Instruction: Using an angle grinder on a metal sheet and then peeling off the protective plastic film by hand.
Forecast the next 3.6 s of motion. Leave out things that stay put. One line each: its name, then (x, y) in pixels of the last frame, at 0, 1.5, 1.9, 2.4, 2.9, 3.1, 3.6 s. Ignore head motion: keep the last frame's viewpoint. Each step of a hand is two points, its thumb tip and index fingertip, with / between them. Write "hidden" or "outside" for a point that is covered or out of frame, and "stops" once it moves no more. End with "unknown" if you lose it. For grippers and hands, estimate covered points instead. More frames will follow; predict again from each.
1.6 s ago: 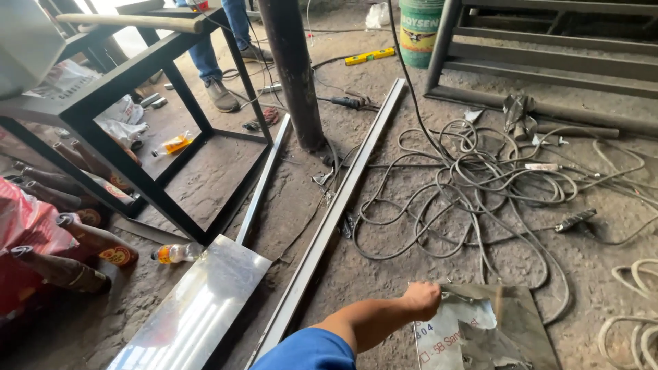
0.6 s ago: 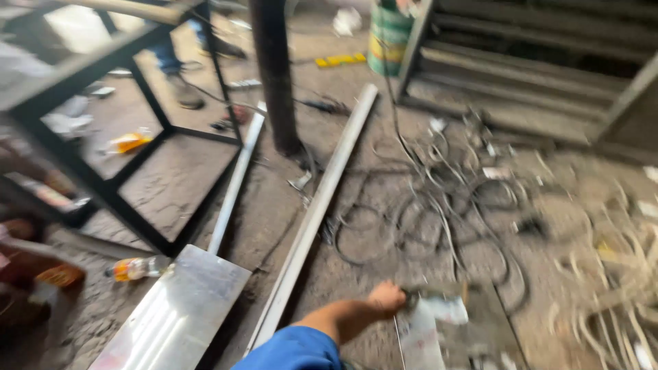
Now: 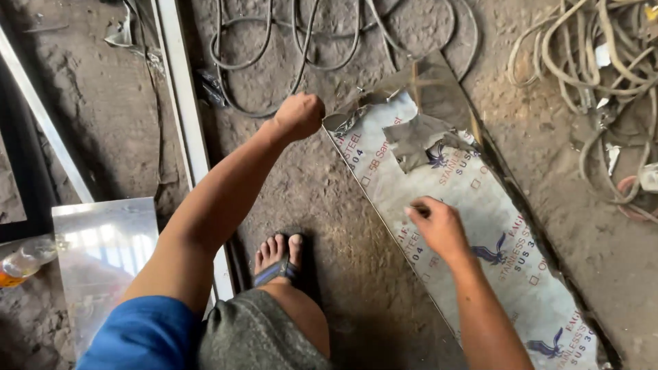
white printed protective film: (463, 226) (463, 226) (440, 196) (414, 155) (393, 122) (386, 110) (417, 195)
small red and black hand tool: hidden hidden (295, 149) (302, 134) (308, 119) (311, 113) (314, 118)
left hand: (318, 118)/(319, 117) (313, 112)/(308, 107) (306, 149)/(306, 149) (304, 129)/(304, 133) (314, 121)/(313, 127) (315, 119)/(314, 124) (321, 118)/(319, 122)
right hand: (408, 211)/(410, 205) (382, 197)/(383, 188) (330, 130)/(334, 126) (321, 128)/(326, 123) unknown

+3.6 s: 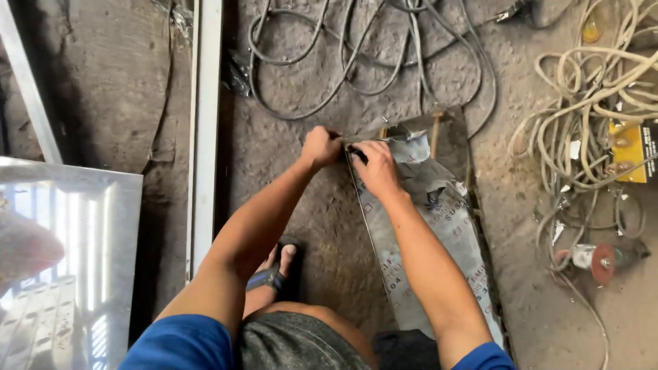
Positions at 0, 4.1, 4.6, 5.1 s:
white printed protective film: (427, 247) (396, 177) stops
left hand: (343, 139)/(338, 141) (343, 156)/(336, 155) (340, 162)/(339, 159) (339, 161)/(334, 156)

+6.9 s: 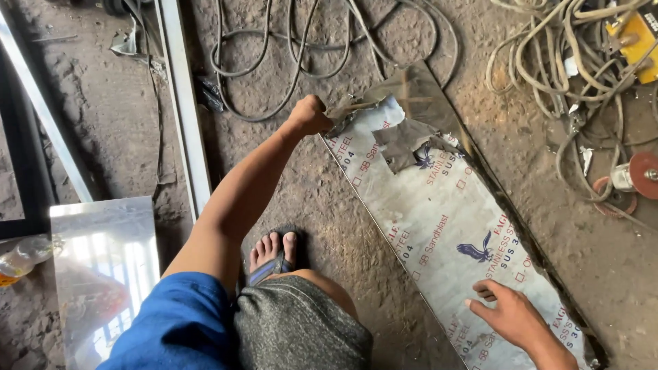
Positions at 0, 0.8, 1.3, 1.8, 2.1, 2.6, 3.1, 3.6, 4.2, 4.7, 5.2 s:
white printed protective film: (452, 226) (446, 220) (449, 221) (451, 219) (454, 227) (457, 224) (458, 230) (456, 226) (426, 179) (369, 102) (369, 102)
small red and black hand tool: hidden (331, 128) hidden hidden hidden (329, 121) (324, 125) (324, 123) (319, 146) hidden hidden
left hand: (325, 127)/(321, 121) (330, 137)/(322, 132) (331, 129)/(326, 126) (336, 133)/(325, 126) (337, 128)/(332, 128) (325, 132)/(321, 129) (328, 143)/(321, 135) (323, 143)/(318, 136) (315, 136)/(314, 142) unknown
right hand: (468, 300)/(473, 291) (436, 268)/(439, 252) (356, 177)/(358, 171) (359, 180)/(360, 174) (356, 179)/(358, 174) (357, 181)/(358, 175) (355, 181)/(358, 177) (358, 171)/(359, 166) (326, 137)/(324, 132) unknown

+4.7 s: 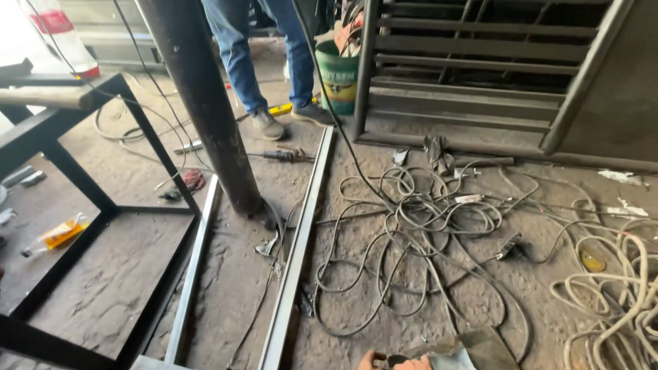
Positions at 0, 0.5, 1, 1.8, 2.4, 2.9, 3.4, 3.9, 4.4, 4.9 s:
white printed protective film: (452, 362) (452, 362) (452, 362) outside outside outside outside outside outside outside

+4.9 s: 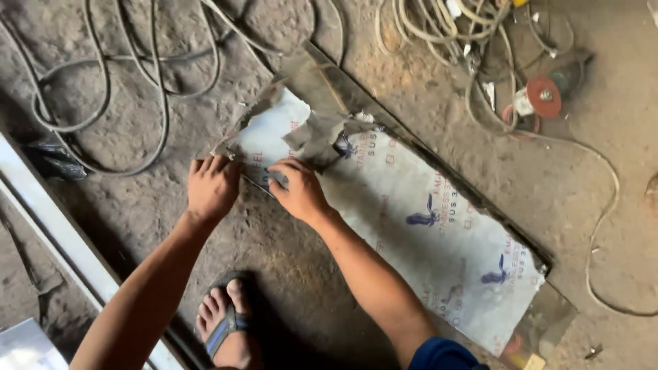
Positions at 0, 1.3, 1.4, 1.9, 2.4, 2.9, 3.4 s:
white printed protective film: (401, 211) (394, 208) (393, 209) (393, 209) (391, 207) stops
left hand: (240, 168)/(238, 168) (194, 143)/(201, 155) (188, 160)/(198, 168) (243, 190)/(242, 183) (233, 186)/(235, 183) (223, 204)/(218, 201) (227, 205)/(222, 201)
right hand: (274, 180)/(271, 168) (249, 170)/(251, 170) (249, 169)/(253, 173) (250, 168)/(250, 168) (251, 164)/(252, 165) (256, 175)/(260, 173) (252, 175)/(260, 177)

